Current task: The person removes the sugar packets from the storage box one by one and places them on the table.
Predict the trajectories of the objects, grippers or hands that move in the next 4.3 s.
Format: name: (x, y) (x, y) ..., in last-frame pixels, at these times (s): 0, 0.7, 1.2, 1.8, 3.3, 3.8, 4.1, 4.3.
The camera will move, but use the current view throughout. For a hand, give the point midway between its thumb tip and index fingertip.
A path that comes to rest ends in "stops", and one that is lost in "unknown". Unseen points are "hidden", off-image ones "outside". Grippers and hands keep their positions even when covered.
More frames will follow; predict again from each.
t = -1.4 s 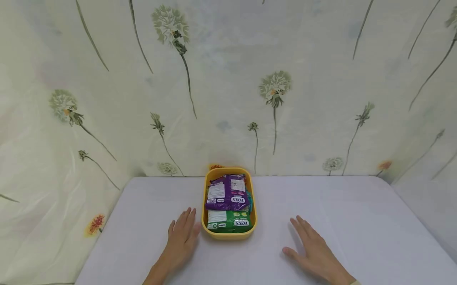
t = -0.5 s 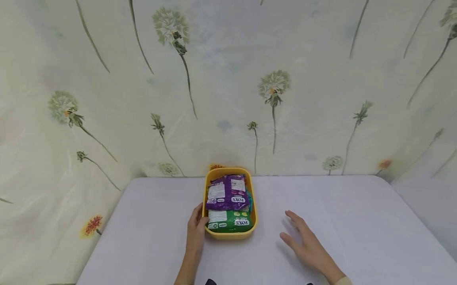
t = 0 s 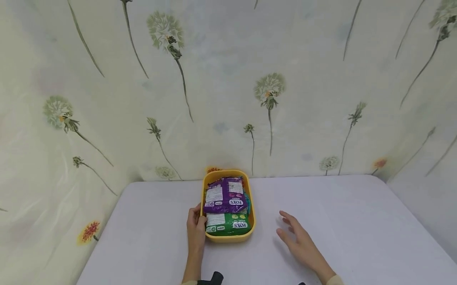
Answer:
right hand: (286, 217) (270, 206) (261, 199) (249, 194) (238, 190) (239, 188) stops

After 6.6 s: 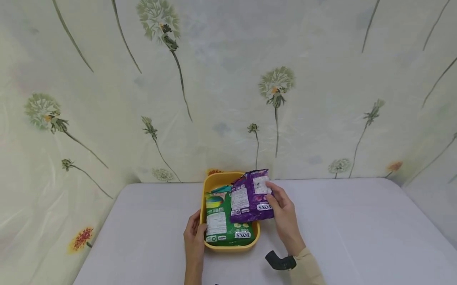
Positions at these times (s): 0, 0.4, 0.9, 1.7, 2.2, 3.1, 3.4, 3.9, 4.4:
purple Fox's candy packet with white labels: (251, 197) (255, 196) (260, 194) (266, 194) (272, 193) (277, 197) (274, 199) stops
right hand: (275, 186) (278, 186) (285, 184) (291, 184) (297, 184) (301, 185) (297, 188) (294, 192) (292, 195)

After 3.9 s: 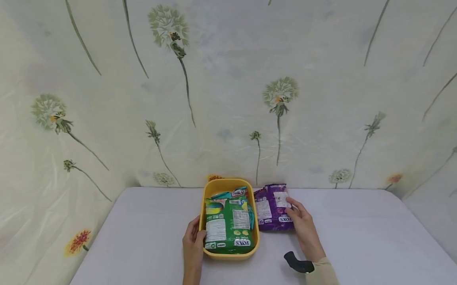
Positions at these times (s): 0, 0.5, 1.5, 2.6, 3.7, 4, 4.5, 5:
green Fox's candy packet: (228, 225) (228, 225) (228, 225) (228, 225) (228, 225) (229, 224) (226, 219) (223, 217)
right hand: (294, 200) (292, 203) (291, 197) (273, 198) (246, 209) (247, 209) (248, 209) (238, 214)

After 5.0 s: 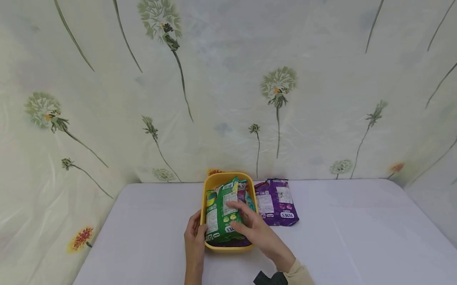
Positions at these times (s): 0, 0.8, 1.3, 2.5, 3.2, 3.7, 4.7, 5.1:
green Fox's candy packet: (224, 211) (225, 210) (227, 209) (240, 203) (246, 199) (250, 198) (260, 191) (264, 192)
right hand: (238, 209) (240, 205) (246, 200) (261, 193) (269, 191) (274, 190) (285, 183) (290, 183)

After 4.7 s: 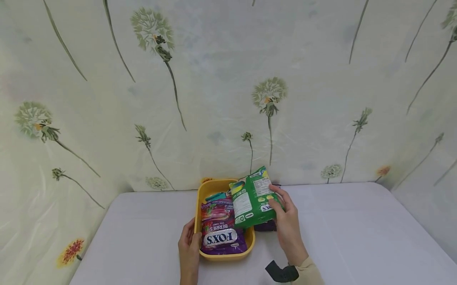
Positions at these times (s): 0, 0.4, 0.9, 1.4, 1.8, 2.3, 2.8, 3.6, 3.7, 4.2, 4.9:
green Fox's candy packet: (253, 199) (258, 199) (262, 199) (268, 198) (272, 197) (276, 196) (281, 197) (288, 198) (289, 198) (293, 202) (299, 205)
right hand: (277, 190) (283, 190) (288, 190) (294, 189) (298, 188) (303, 188) (308, 189) (314, 190) (315, 191) (319, 192) (326, 196)

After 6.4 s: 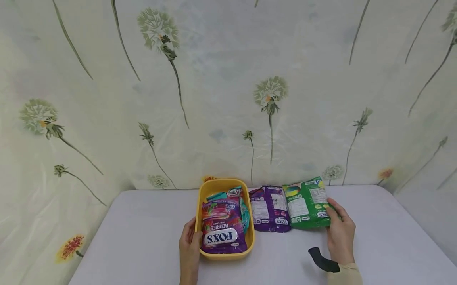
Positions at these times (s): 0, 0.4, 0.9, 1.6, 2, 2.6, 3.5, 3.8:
right hand: (333, 199) (335, 202) (335, 205) (334, 207) (328, 198) (294, 193) (278, 201) (268, 195)

